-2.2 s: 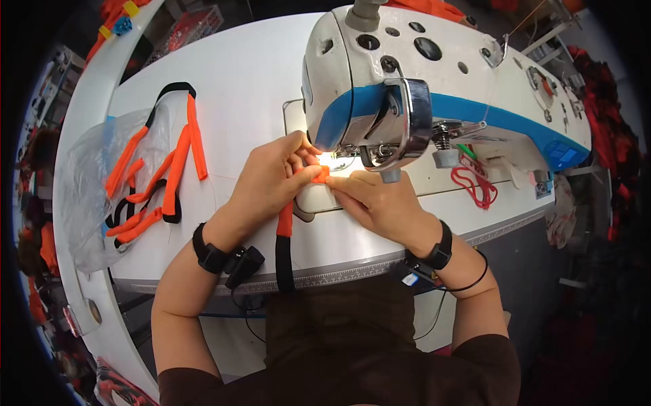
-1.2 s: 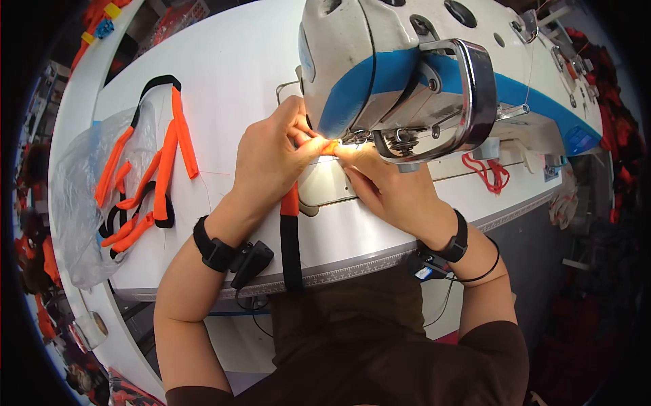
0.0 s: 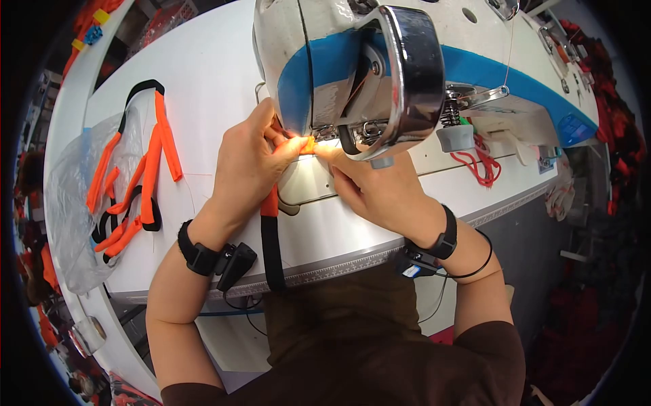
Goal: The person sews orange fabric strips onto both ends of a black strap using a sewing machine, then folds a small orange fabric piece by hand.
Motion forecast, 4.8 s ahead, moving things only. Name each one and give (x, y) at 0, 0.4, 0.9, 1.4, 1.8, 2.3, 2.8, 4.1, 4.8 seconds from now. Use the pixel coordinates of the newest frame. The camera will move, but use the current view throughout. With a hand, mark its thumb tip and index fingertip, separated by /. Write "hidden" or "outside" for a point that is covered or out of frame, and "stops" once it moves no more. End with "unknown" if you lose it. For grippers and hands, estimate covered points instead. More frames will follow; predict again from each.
black strap with orange fabric ends: (270, 218) (270, 218) (269, 218) (268, 216) (269, 215) (270, 214) (269, 210) (269, 209) (309, 243)
left hand: (306, 144)/(282, 134) (308, 145)/(283, 134) (309, 143)/(278, 137) (303, 140)/(276, 136) (296, 160)/(300, 147) (294, 155)/(305, 143) (287, 151)/(302, 139) (292, 149)/(298, 140) (312, 159)/(295, 136)
right hand: (334, 170)/(326, 157) (340, 170)/(322, 155) (342, 171)/(321, 152) (344, 171)/(321, 149) (346, 167)/(330, 149) (348, 168)/(351, 169) (347, 165)/(347, 161) (349, 166)/(337, 148) (344, 172)/(327, 162)

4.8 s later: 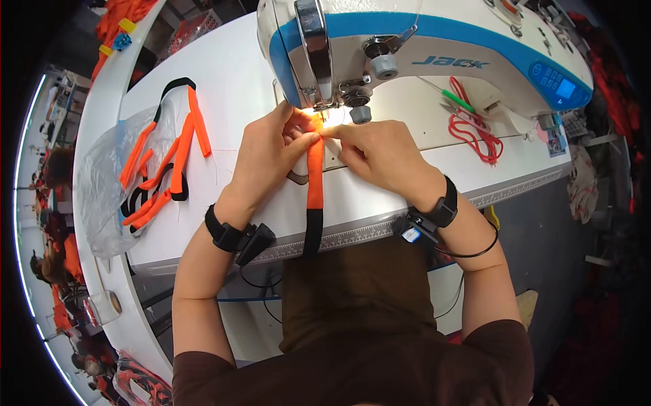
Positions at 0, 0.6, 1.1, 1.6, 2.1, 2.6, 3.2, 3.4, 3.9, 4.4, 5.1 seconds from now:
black strap with orange fabric ends: (315, 209) (315, 209) (304, 199) (304, 202) (308, 204) (309, 207) (308, 206) (308, 206) (307, 207) (323, 210) (318, 205)
left hand: (318, 134)/(304, 117) (322, 170)/(301, 152) (309, 175)/(299, 154) (305, 187)/(299, 163) (306, 145)/(294, 129) (312, 170)/(300, 139) (306, 164)/(299, 136) (307, 165)/(300, 137) (307, 164)/(302, 139) (310, 181)/(306, 154) (308, 156)/(307, 126)
right hand: (346, 145)/(332, 137) (310, 252)/(332, 240) (349, 234)/(352, 231) (327, 162)/(322, 154) (328, 168)/(321, 164) (335, 197)/(323, 195) (325, 158)/(326, 146) (321, 159)/(321, 146) (325, 158)/(324, 147) (335, 164)/(333, 158) (338, 174)/(335, 169)

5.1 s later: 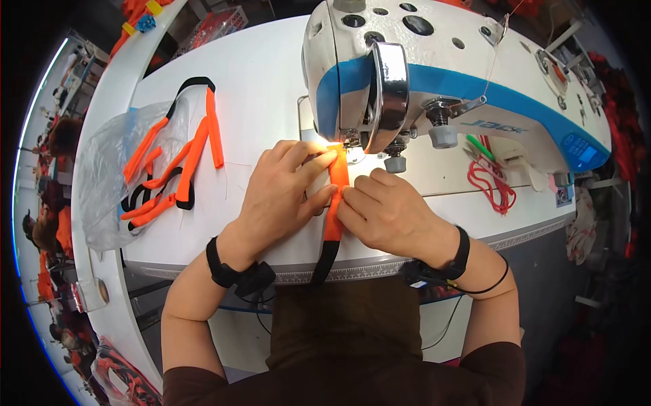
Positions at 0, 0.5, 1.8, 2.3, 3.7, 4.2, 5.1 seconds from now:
black strap with orange fabric ends: (332, 241) (334, 236) (335, 222) (324, 219) (328, 232) (331, 238) (330, 232)
left hand: (327, 188)/(331, 157) (339, 188)/(335, 152) (332, 213)/(314, 161) (319, 208)/(309, 172) (324, 213)/(314, 175) (324, 214)/(318, 177) (335, 191)/(334, 158)
right hand: (356, 212)/(354, 207) (362, 212)/(357, 204) (355, 199)/(358, 194) (345, 199)/(345, 188) (352, 221)/(348, 217) (347, 223)/(347, 221) (354, 225)/(349, 220)

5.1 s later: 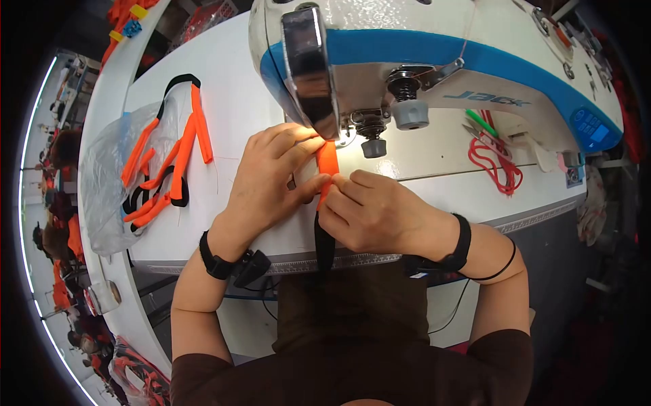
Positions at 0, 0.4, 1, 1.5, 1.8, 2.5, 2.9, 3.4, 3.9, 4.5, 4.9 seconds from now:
black strap with orange fabric ends: (319, 221) (320, 216) (321, 199) (313, 194) (310, 193) (315, 196) (325, 203) (321, 200) (324, 203) (324, 194) (324, 182)
left hand: (322, 178)/(318, 143) (323, 176)/(319, 137) (314, 158)/(304, 123) (320, 173)/(311, 140) (315, 170)/(313, 135) (314, 178)/(303, 131) (319, 193)/(319, 160) (326, 162)/(325, 136) (319, 169)/(321, 146) (319, 164)/(318, 139) (316, 153)/(312, 131)
right hand: (344, 212)/(338, 207) (346, 211)/(337, 204) (345, 198)/(336, 191) (352, 183)/(344, 173) (347, 169)/(342, 164) (335, 176)/(331, 167) (346, 193)/(345, 190) (347, 198)/(339, 193) (348, 198)/(340, 194) (349, 197)/(340, 187) (348, 183)/(343, 180)

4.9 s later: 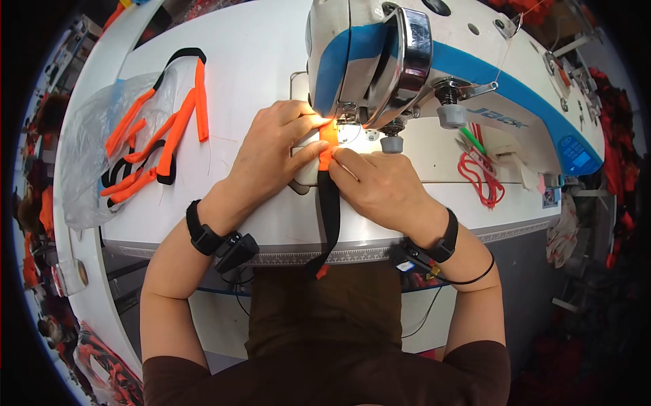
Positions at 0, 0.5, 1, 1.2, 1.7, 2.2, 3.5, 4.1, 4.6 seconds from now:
black strap with orange fabric ends: (324, 175) (323, 173) (324, 162) (326, 155) (328, 155) (330, 150) (328, 139) stops
left hand: (320, 145)/(320, 124) (321, 156)/(322, 141) (321, 149)/(321, 131) (321, 159)/(321, 140) (324, 171)/(326, 146) (327, 170)/(325, 139) (325, 160)/(324, 126) (322, 160)/(322, 126) (304, 146)/(322, 122)
right hand: (347, 179)/(345, 175) (345, 184)/(337, 175) (347, 175)/(334, 157) (352, 177)/(343, 158) (351, 179)/(341, 162) (354, 175)/(344, 157) (359, 174)/(346, 158) (357, 173)/(344, 157) (331, 180)/(337, 162)

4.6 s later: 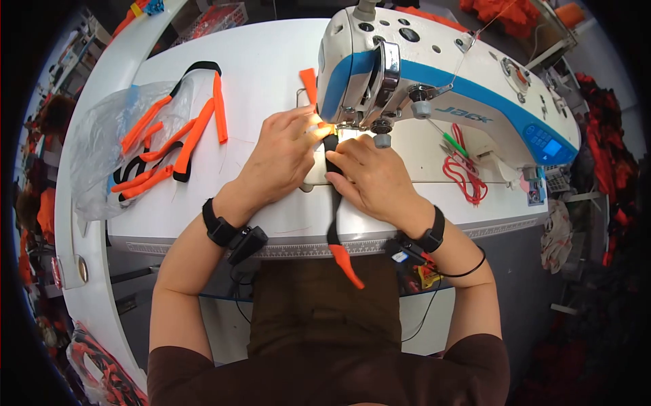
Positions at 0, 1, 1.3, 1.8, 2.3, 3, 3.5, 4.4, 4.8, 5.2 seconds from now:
black strap with orange fabric ends: (331, 142) (341, 138) (342, 134) (338, 131) (338, 129) (332, 146) (330, 145) (334, 146) (332, 142) (332, 139)
left hand: (310, 149)/(325, 129) (324, 168)/(335, 142) (324, 169)/(334, 141) (324, 167)/(330, 135) (324, 166)/(330, 133) (332, 179)/(332, 158) (327, 164)/(330, 137) (325, 167)/(330, 139) (323, 164)/(328, 137) (319, 165)/(329, 141)
right hand: (333, 178)/(338, 162) (344, 175)/(349, 142) (343, 175)/(350, 141) (344, 171)/(351, 139) (343, 169)/(353, 137) (354, 174)/(344, 155) (354, 176)/(339, 152) (351, 181)/(338, 157) (350, 182)/(336, 160) (350, 187)/(334, 165)

